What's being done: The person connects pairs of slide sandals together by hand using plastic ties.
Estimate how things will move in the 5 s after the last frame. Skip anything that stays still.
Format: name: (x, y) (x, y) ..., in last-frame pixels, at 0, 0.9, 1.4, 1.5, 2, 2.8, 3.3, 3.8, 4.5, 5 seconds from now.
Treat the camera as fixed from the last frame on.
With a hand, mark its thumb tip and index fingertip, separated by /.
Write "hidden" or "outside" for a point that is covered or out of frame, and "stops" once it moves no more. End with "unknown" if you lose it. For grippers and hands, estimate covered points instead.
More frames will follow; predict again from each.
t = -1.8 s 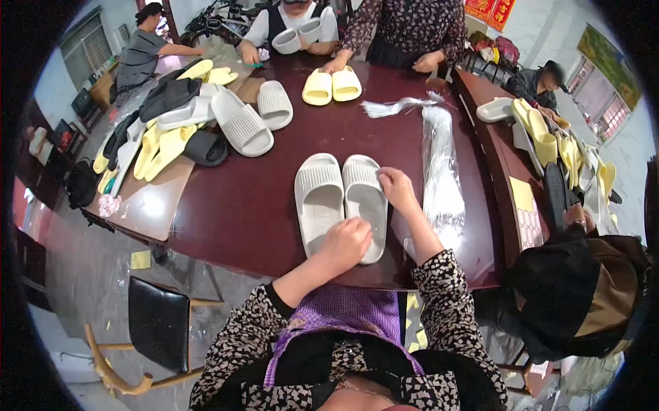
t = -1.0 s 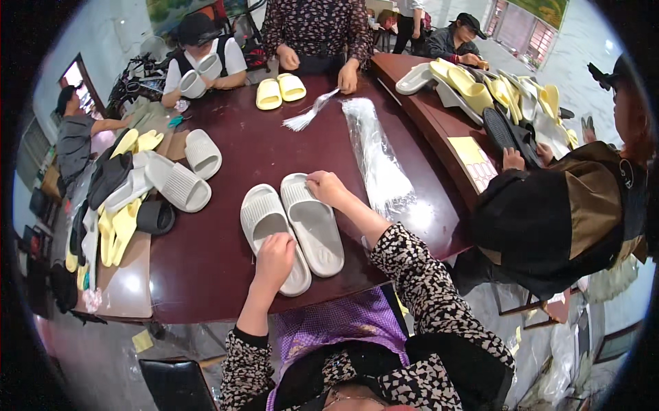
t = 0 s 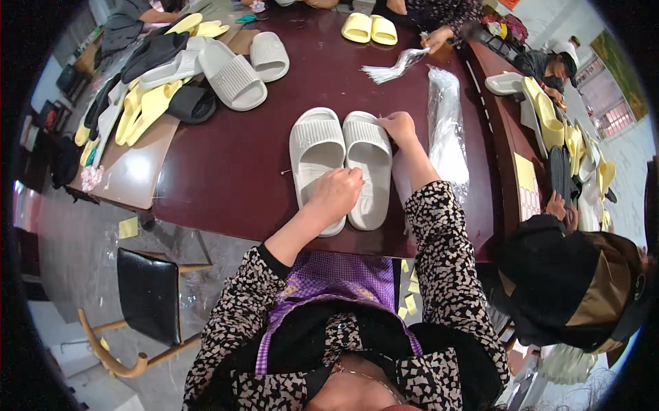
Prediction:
thin clear plastic tie: (369, 139) (385, 134) hidden hidden hidden (338, 96) (332, 121) stops
left hand: (361, 182)/(355, 181) (337, 169)/(337, 167) (333, 160)/(334, 159) (332, 163)/(333, 160) (332, 162)/(331, 161) (333, 158)/(337, 150) (328, 123)/(331, 117) (322, 125)/(325, 125) stops
right hand: (380, 119)/(385, 123) (391, 122)/(390, 123) (362, 107)/(361, 105) (336, 106)/(335, 104) (314, 119)/(313, 116) (337, 98)/(337, 99) (338, 121)/(338, 120) (344, 120)/(344, 119) (339, 126)/(338, 124) (339, 128)/(338, 126)

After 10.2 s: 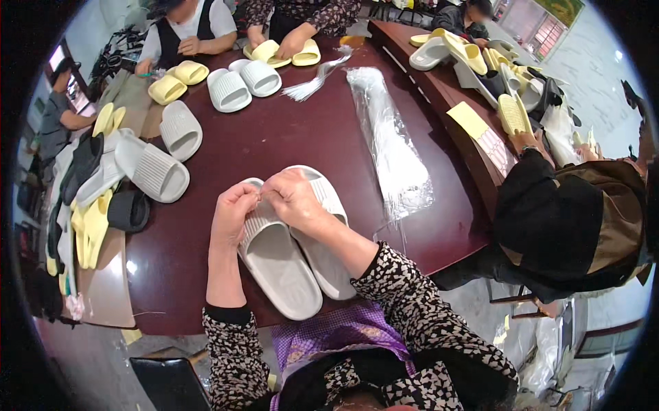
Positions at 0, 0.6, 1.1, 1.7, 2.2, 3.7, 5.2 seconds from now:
light gray ribbed slide sandal: (276, 253) (276, 253) (269, 246) (373, 185) hidden hidden hidden
light gray ribbed slide sandal: (325, 241) (325, 241) (318, 222) (415, 141) hidden hidden hidden
thin clear plastic tie: (261, 192) (256, 178) (256, 178) hidden hidden hidden hidden
left hand: (255, 195)/(258, 194) (230, 180)/(230, 170) (213, 183)/(212, 176) (204, 188)/(203, 181) (208, 183)/(208, 177) (375, 255)/(381, 254) (221, 211)/(229, 202)
right hand: (269, 193)/(267, 193) (296, 198)/(295, 193) (284, 236)/(301, 232) (391, 151)/(397, 144) (419, 171)/(421, 162) (411, 217)/(407, 207) (277, 218)/(271, 220)

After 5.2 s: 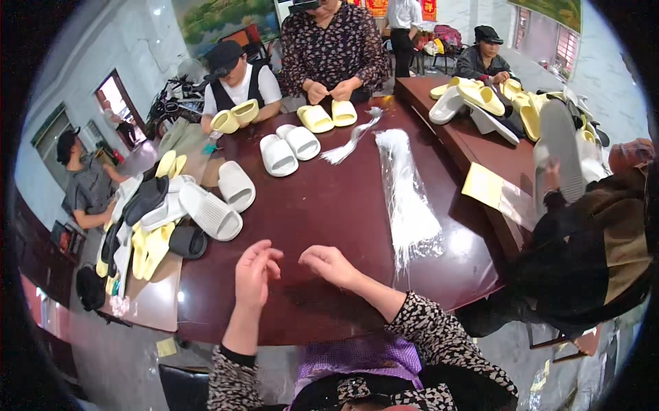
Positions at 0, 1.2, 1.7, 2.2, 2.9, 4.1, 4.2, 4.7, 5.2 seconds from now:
pale gray ribbed slide sandal: (300, 141) (303, 142) (312, 172) (302, 221) (294, 253) stops
pale gray ribbed slide sandal: (278, 155) (280, 160) (306, 202) (348, 228) (329, 249) stops
thin clear plastic tie: hidden (312, 210) (353, 186) (380, 190) (332, 228) (350, 310) (350, 309) (348, 291) (351, 301)
left hand: (262, 248)/(270, 242) (297, 141)/(289, 133) (305, 172)/(304, 176) (318, 207)/(320, 207) (333, 251)/(333, 240) (337, 318)/(335, 314) (337, 317)/(335, 313) (334, 298)/(332, 294) (338, 305)/(334, 302)
right hand: (307, 258)/(303, 260) (324, 242)/(320, 245) (354, 218)/(348, 220) (384, 196)/(378, 196) (336, 227)/(330, 229) (357, 289)/(360, 295) (357, 288)/(359, 293) (357, 271)/(359, 276) (359, 280)/(362, 286)

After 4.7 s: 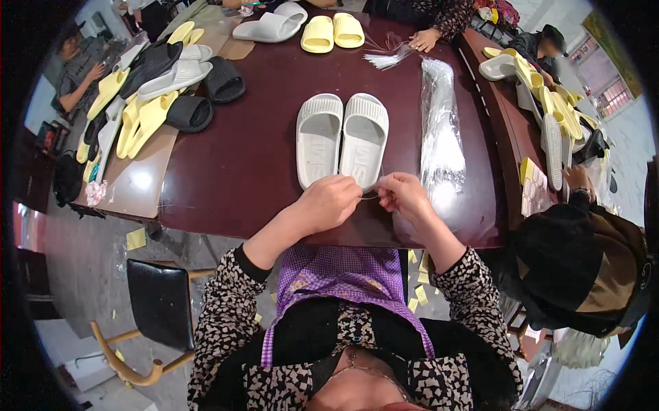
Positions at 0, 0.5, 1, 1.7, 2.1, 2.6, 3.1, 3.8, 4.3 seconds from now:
thin clear plastic tie: (369, 197) (369, 209) (369, 158) (379, 103) (340, 72) (315, 102) (314, 102) (327, 90) (310, 102)
left hand: (355, 200)/(355, 195) (356, 210)/(354, 205) (350, 162)/(346, 160) (337, 140)/(336, 138) (331, 134)/(334, 133) (344, 137)/(344, 135) (348, 141)/(346, 137) (336, 123)/(335, 118) (313, 113)/(310, 107)
right hand: (381, 179)/(381, 185) (380, 189)/(381, 197) (384, 141)/(387, 151) (383, 103)/(388, 107) (351, 83)/(348, 82) (324, 102)/(325, 105) (320, 104)/(320, 106) (332, 88)/(331, 89) (319, 101)/(318, 102)

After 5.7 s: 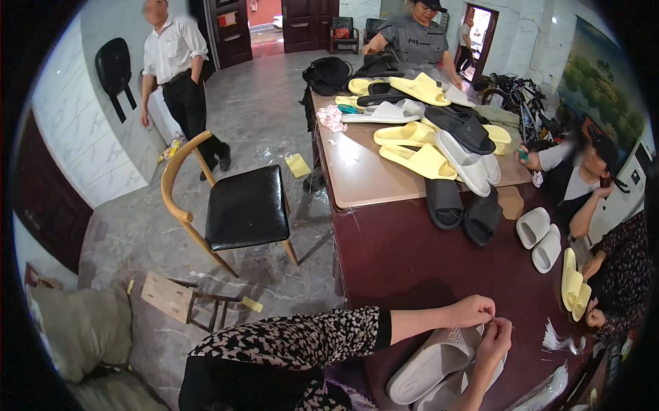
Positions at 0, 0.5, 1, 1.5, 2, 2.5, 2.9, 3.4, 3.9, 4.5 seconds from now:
pale gray ribbed slide sandal: (435, 362) (435, 362) (435, 362) (435, 362) (411, 365) (412, 362) stops
pale gray ribbed slide sandal: (460, 390) (460, 390) (460, 390) (460, 390) (444, 388) (443, 388) (431, 392) stops
thin clear plastic tie: (491, 321) (493, 318) (495, 316) (501, 339) (480, 340) (478, 330) (480, 327) stops
left hand: (489, 317)/(489, 318) (490, 318)/(488, 319) (490, 313)/(489, 316) (492, 311)/(490, 316) (483, 330)/(480, 332) (484, 325)/(481, 328) (480, 330)/(478, 332) (480, 317)/(482, 320) stops
right hand: (495, 324)/(494, 323) (496, 321)/(496, 318) (499, 323)/(498, 323) (518, 357)/(517, 357) (492, 347)/(492, 347) (484, 332)/(483, 331) (480, 340)/(479, 337) (482, 332)/(484, 328) stops

